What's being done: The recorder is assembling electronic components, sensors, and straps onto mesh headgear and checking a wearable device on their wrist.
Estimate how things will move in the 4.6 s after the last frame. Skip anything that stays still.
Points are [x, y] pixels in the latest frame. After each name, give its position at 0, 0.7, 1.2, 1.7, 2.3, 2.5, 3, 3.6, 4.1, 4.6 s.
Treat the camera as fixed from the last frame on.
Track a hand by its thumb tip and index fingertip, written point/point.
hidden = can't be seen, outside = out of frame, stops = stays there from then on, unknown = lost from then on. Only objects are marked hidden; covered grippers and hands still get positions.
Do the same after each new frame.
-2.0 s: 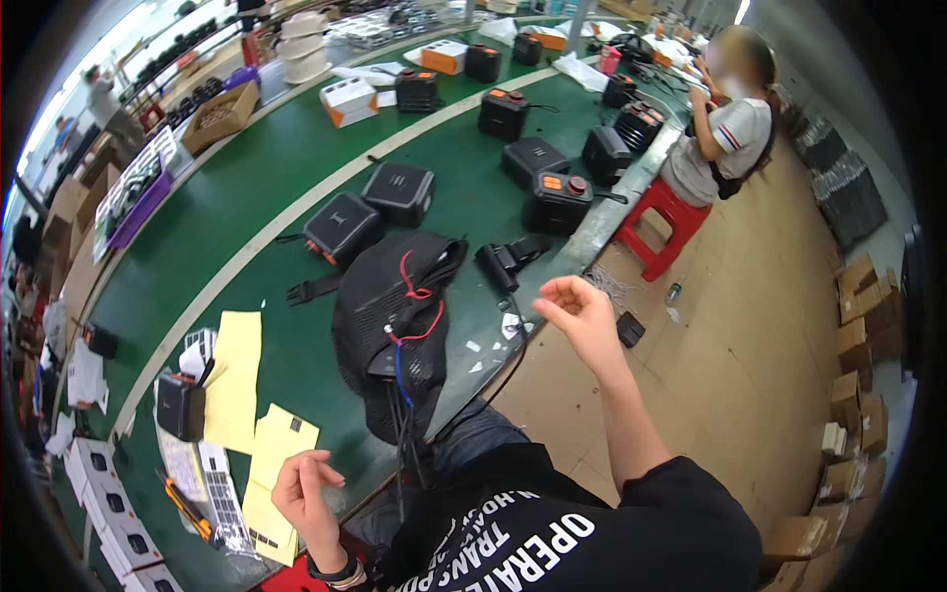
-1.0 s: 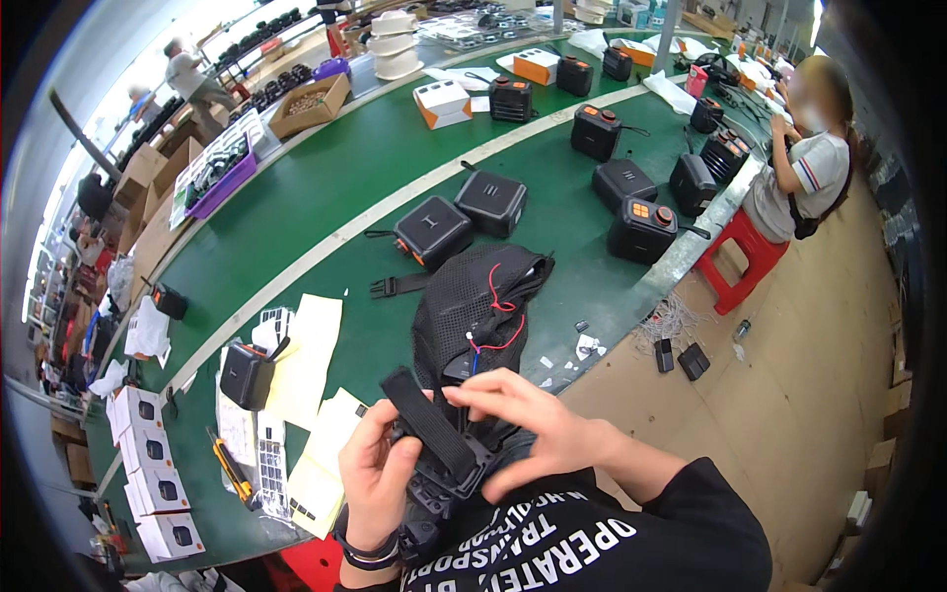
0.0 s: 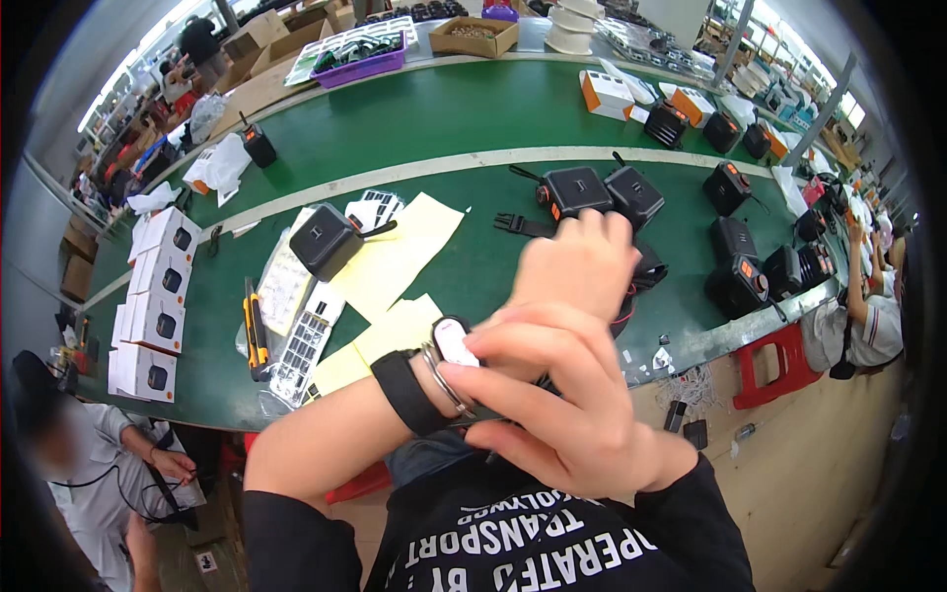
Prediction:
black wrist camera with strap: [645, 269] [660, 235] [663, 245] [665, 255] [637, 261] [627, 263] [456, 237] [489, 234] [553, 254] [520, 312]
left hand: [627, 253]/[605, 238] [650, 276]/[630, 253] [652, 324]/[662, 296] [642, 298]/[630, 262] [629, 302]/[623, 277] [598, 257]/[574, 241] [433, 171]/[457, 190] [459, 174]/[475, 191] [551, 228]/[529, 221] [532, 285]/[511, 250]
right hand: [470, 419]/[460, 357] [488, 503]/[482, 488] [458, 473]/[447, 433] [447, 456]/[451, 416] [433, 405]/[425, 380] [465, 428]/[461, 405] [394, 425]/[397, 383] [403, 444]/[415, 411] [423, 431]/[408, 360] [478, 445]/[466, 399]

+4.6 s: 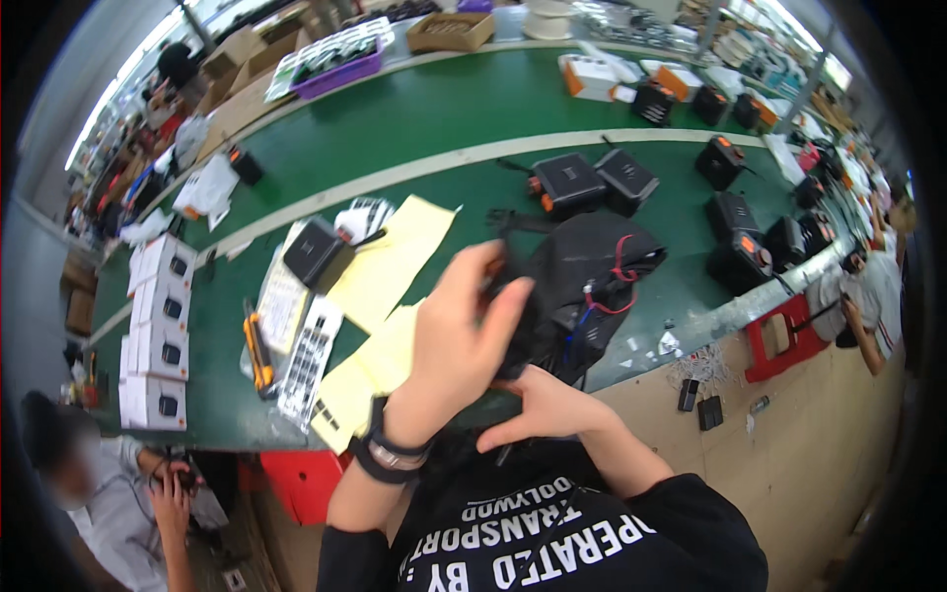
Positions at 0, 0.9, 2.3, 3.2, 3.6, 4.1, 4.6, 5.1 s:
black wrist camera with strap: [511, 318] [510, 358] [520, 322] [545, 386] [567, 417] [587, 435] [627, 436] [642, 444]
left hand: [520, 288]/[495, 253] [468, 327]/[472, 297] [508, 340]/[490, 326] [543, 415]/[533, 400] [550, 422]/[539, 407] [574, 450]/[547, 428] [618, 449]/[592, 432] [608, 448]/[585, 433]
right hand: [484, 453]/[468, 406] [602, 277]/[567, 278] [551, 284]/[531, 248] [525, 347]/[533, 260] [602, 330]/[563, 249] [586, 328]/[619, 244] [687, 305]/[640, 255] [732, 321]/[688, 245]

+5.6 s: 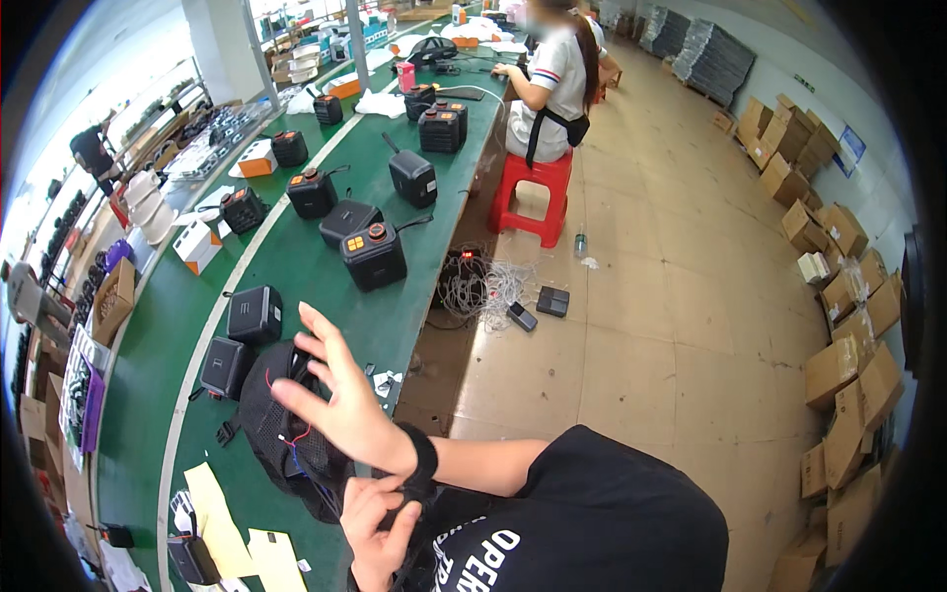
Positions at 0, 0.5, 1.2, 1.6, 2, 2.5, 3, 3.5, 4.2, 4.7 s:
black wrist camera with strap: [411, 488] [382, 452] [373, 479] [349, 464] [365, 475] [362, 490] [396, 557] [405, 564] [366, 508] [353, 488]
left hand: [423, 509]/[403, 505] [393, 493]/[378, 495] [405, 527]/[386, 532] [365, 510]/[358, 515] [373, 490]/[369, 488] [345, 521]/[351, 510] [387, 563]/[389, 553] outside/[383, 590] [418, 578]/[409, 565] [405, 572]/[400, 578]
right hand: [280, 393]/[302, 312] [282, 333]/[279, 326] [261, 336]/[252, 333] [225, 410]/[219, 395] [245, 338]/[220, 352] [184, 506]/[189, 521] outside outside outside/[227, 590] [251, 539]/[243, 524]

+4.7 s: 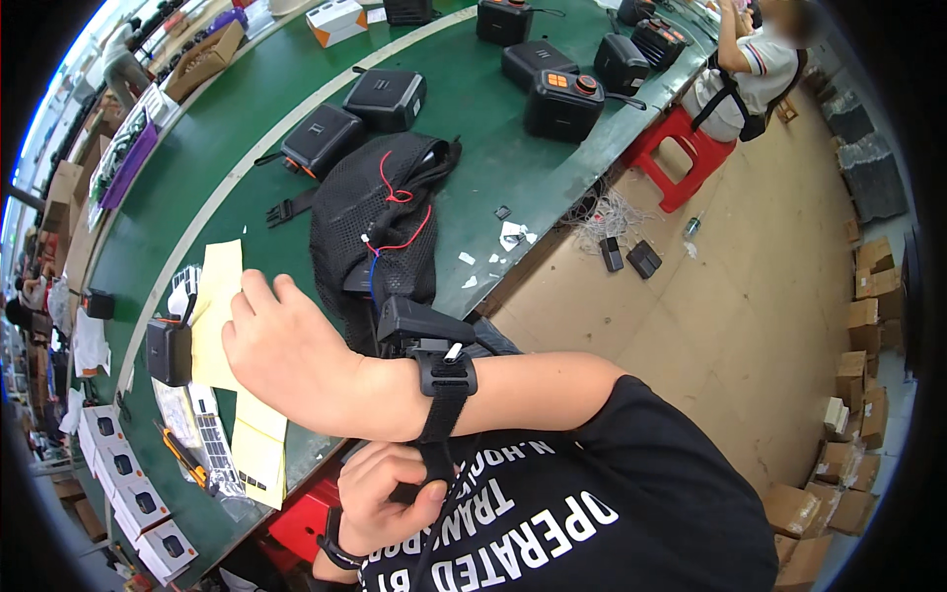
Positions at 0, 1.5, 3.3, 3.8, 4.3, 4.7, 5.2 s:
black wrist camera with strap: [429, 340] [457, 302] hidden hidden hidden hidden hidden
left hand: [439, 471]/[426, 474] [454, 334]/[400, 261] [437, 309]/[422, 248] [450, 338]/[451, 293] [445, 379]/[425, 312] [292, 405]/[284, 372] [433, 347]/[417, 332]
right hand: [256, 354]/[255, 332] [456, 59]/[473, 67] unknown

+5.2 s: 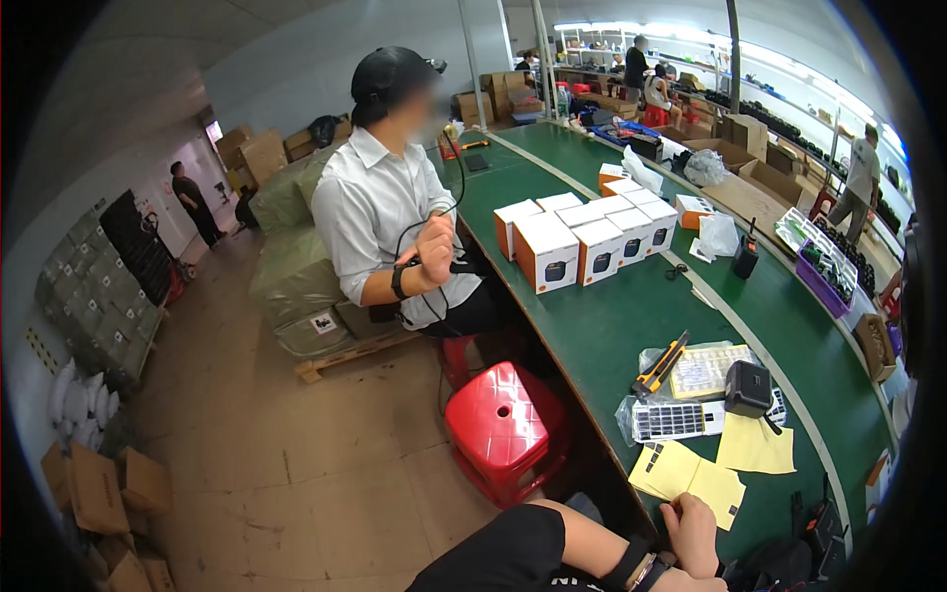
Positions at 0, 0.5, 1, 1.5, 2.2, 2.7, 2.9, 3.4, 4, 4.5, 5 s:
left hand: outside outside/[718, 589] [737, 584]/[740, 571] [676, 493]/[670, 494] [613, 445]/[592, 454] [580, 442]/[568, 441] [576, 428]/[572, 422] [572, 417]/[572, 411] [569, 410]/[578, 405] [712, 541]/[730, 525] outside
right hand: [665, 511]/[677, 513] [666, 513]/[678, 513] [672, 527]/[685, 520] [780, 542]/[771, 543] [807, 557]/[795, 561] unknown

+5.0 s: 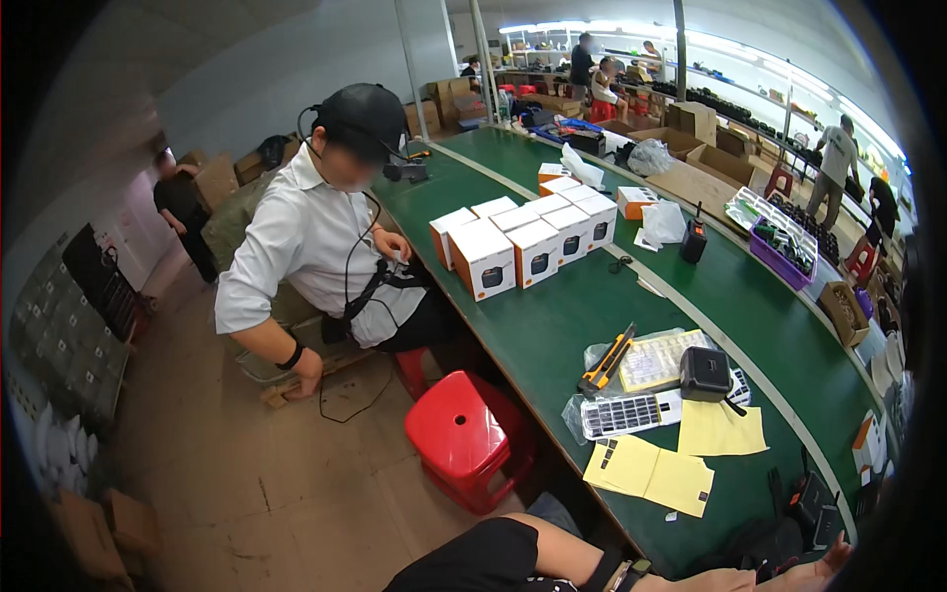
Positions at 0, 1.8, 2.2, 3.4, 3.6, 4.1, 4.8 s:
black wrist camera with strap: hidden hidden [755, 572] outside outside outside outside
left hand: outside outside outside/[728, 586] outside outside outside outside

